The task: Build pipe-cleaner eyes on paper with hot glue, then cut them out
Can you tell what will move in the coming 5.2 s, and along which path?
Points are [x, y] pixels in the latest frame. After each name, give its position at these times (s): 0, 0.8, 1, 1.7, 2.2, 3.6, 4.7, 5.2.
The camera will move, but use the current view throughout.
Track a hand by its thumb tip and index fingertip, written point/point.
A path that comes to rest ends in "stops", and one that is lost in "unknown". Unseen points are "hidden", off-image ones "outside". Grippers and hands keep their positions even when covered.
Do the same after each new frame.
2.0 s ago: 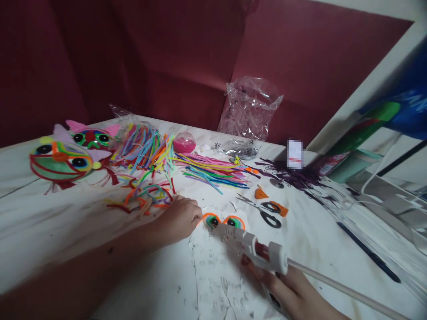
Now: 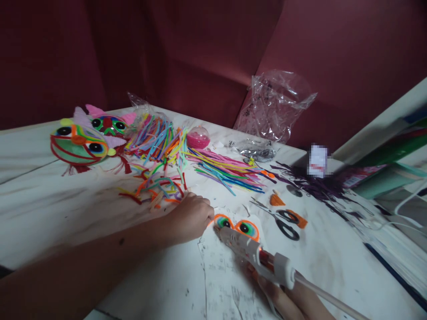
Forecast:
white hot glue gun: [255, 254] [254, 255] [253, 255] [254, 255] [254, 256] [255, 256] hidden [317, 248]
right hand: [260, 282]/[247, 260] [255, 279]/[240, 249] [252, 273]/[235, 248] [254, 278]/[244, 258] [255, 280]/[245, 262] [258, 283]/[248, 261] unknown

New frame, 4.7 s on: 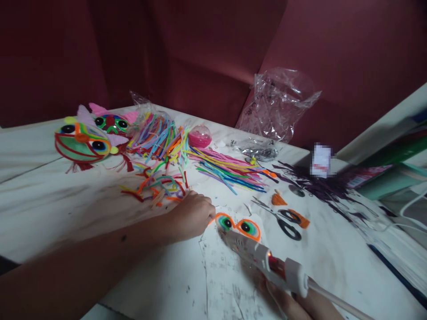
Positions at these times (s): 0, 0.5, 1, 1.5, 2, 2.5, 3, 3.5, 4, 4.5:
white hot glue gun: hidden [320, 248] [319, 259] [335, 257] stops
orange-rimmed pipe-cleaner eyes: [237, 226] [236, 225] [237, 225] [218, 216] [219, 221] [220, 221] [222, 223] stops

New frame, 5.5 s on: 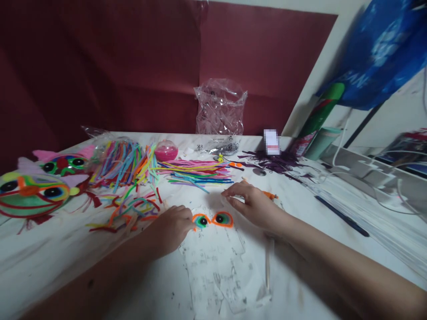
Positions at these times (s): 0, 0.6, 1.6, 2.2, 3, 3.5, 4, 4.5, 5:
white hot glue gun: [269, 220] [269, 220] [269, 220] [269, 220] [274, 222] [279, 227] [297, 208] stops
orange-rimmed pipe-cleaner eyes: [211, 220] [202, 221] [210, 222] [209, 221] [211, 221] [211, 218] [211, 220] [203, 222] [201, 225]
right hand: [229, 198]/[222, 199] [209, 222]/[199, 223] [218, 212]/[208, 213] [213, 219]/[209, 225] [283, 237]/[277, 233] [302, 243]/[292, 227] [309, 212]/[303, 207] [210, 224]/[202, 224] [209, 224]/[194, 220]

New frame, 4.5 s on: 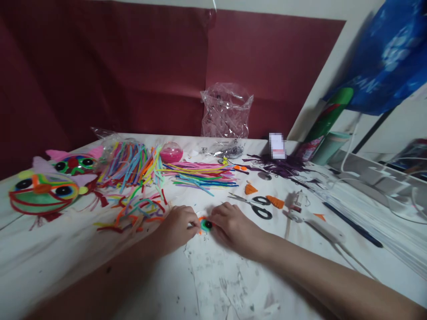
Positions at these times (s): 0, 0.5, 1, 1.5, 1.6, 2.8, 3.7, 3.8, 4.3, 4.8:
orange-rimmed pipe-cleaner eyes: [207, 225] [206, 228] [216, 225] stops
left hand: [196, 227]/[199, 233] [197, 227]/[199, 232] [189, 224]/[193, 227] [196, 224]/[201, 217] [193, 217]/[198, 213] [190, 220]/[192, 225] [191, 222]/[196, 223] [195, 224]/[201, 221] [188, 218]/[195, 218] [206, 234]/[201, 236]
right hand: [215, 227]/[207, 227] [214, 226]/[198, 222] [237, 195]/[226, 196] [241, 188]/[233, 189] [240, 189]/[232, 190] [237, 194]/[231, 196] [234, 199]/[230, 203] [234, 201]/[229, 205] [233, 204]/[227, 207] [228, 204]/[234, 211]

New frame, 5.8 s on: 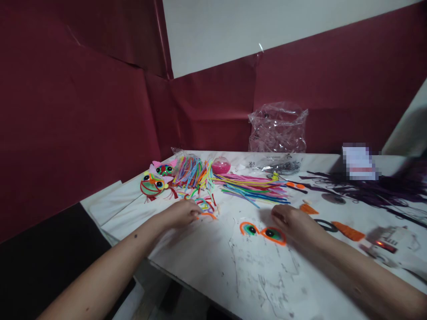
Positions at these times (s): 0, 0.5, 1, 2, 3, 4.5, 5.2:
short orange pipe cleaner: hidden hidden hidden hidden [192, 216] [254, 223] [248, 225]
left hand: [192, 216]/[197, 218] [178, 195]/[181, 197] [182, 190]/[181, 187] [193, 210]/[190, 214] [191, 208]/[191, 215] [252, 223]/[248, 227] [244, 218]/[240, 225]
right hand: [275, 216]/[275, 223] [275, 215]/[277, 223] [276, 215]/[277, 223] [277, 215]/[278, 223] [278, 212]/[278, 219] [258, 221]/[256, 235] [253, 223]/[255, 237]

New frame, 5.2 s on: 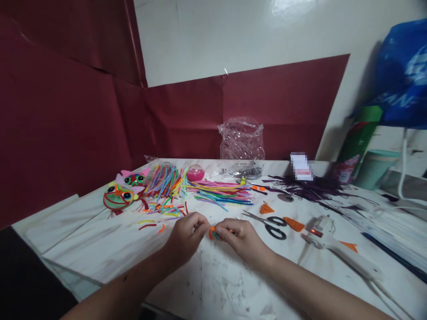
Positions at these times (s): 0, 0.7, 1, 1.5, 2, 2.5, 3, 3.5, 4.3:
black-handled scissors: [266, 223] [266, 223] [266, 223] [265, 218] [273, 225] [259, 243] [260, 237] [270, 225] [270, 236]
short orange pipe cleaner: [211, 230] [218, 211] [227, 210] [239, 225] [235, 228] [237, 245] [233, 236] [233, 218] [254, 245]
left hand: [208, 224]/[205, 232] [223, 212]/[218, 220] [231, 207]/[226, 209] [242, 219]/[239, 223] [238, 217]/[237, 224] [244, 235]/[244, 242] [244, 223]/[240, 232] [237, 215]/[233, 219] [250, 245]/[246, 249]
right hand: [215, 228]/[218, 242] [218, 219]/[219, 228] [253, 182]/[249, 192] [278, 229]/[268, 224] [264, 238]/[259, 222] [257, 253]/[254, 241] [259, 241]/[260, 244] [260, 231]/[259, 226] [259, 249]/[261, 244]

